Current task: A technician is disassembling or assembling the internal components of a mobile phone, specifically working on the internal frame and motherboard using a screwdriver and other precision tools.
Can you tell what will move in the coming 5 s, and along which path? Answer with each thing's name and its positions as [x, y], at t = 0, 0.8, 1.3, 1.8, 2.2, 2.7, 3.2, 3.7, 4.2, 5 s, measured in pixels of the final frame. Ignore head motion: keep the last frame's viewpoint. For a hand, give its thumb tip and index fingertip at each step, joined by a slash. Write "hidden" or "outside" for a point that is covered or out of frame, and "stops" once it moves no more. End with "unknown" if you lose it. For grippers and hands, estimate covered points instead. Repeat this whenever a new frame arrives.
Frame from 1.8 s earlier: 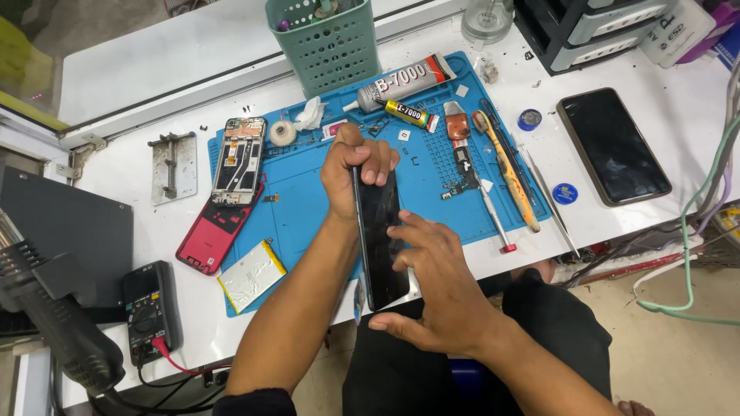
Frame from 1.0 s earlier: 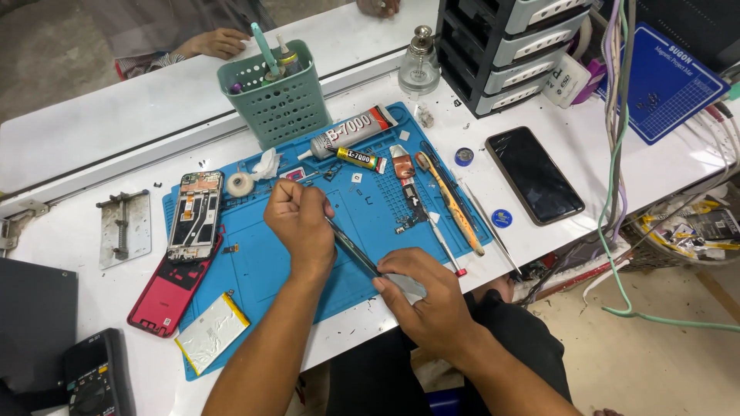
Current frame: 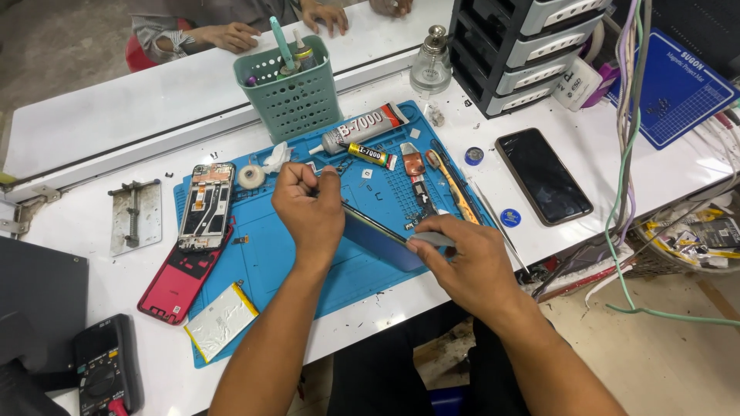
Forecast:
blue smartphone: [372, 235] [366, 238] [358, 246] [357, 242] stops
left hand: [326, 169]/[319, 185] [334, 180]/[329, 184] [341, 200]/[330, 201] [383, 249]/[376, 241] [386, 256]/[381, 236] [396, 257]/[381, 240] [394, 257]/[381, 244] stops
right hand: [413, 242]/[413, 227] [419, 234]/[408, 233] [402, 237]/[395, 239] [403, 232]/[404, 239] [406, 225]/[404, 226] [398, 232]/[395, 231] [394, 234]/[392, 234] [400, 238]/[400, 240] [407, 241]/[411, 246] [413, 240]/[422, 252]

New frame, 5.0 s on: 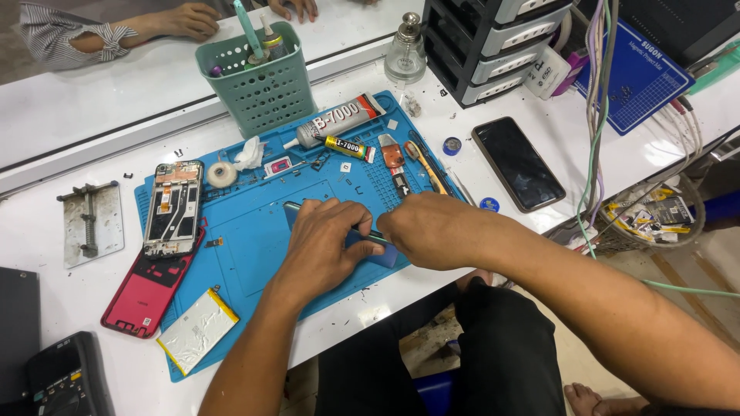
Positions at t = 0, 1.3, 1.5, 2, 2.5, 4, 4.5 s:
left hand: [379, 251]/[366, 241] [403, 259]/[376, 241] stops
right hand: [398, 232]/[407, 244] [399, 244]/[403, 246] [404, 238]/[404, 243] [402, 246]/[401, 246] stops

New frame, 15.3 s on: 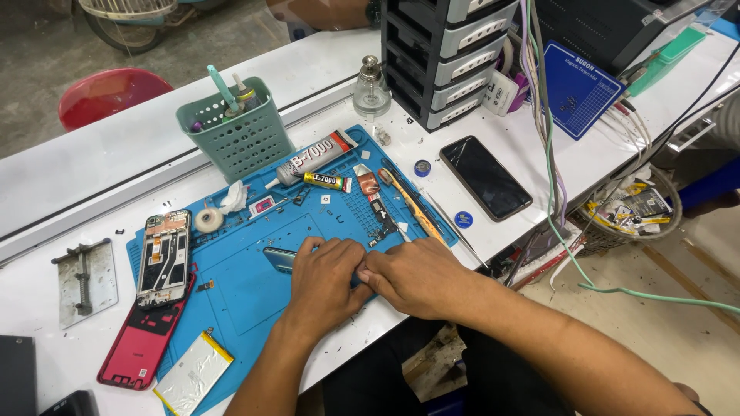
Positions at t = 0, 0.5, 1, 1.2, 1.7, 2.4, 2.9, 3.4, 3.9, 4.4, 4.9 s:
right hand: [370, 269]/[379, 279] [377, 270]/[386, 280] [380, 271]/[385, 279] [379, 270]/[384, 278] [381, 274]/[388, 282] [385, 274]/[393, 286] [385, 274]/[394, 287] [384, 274]/[396, 286] [381, 268]/[392, 278] [384, 272]/[388, 279] [388, 273]/[386, 279]

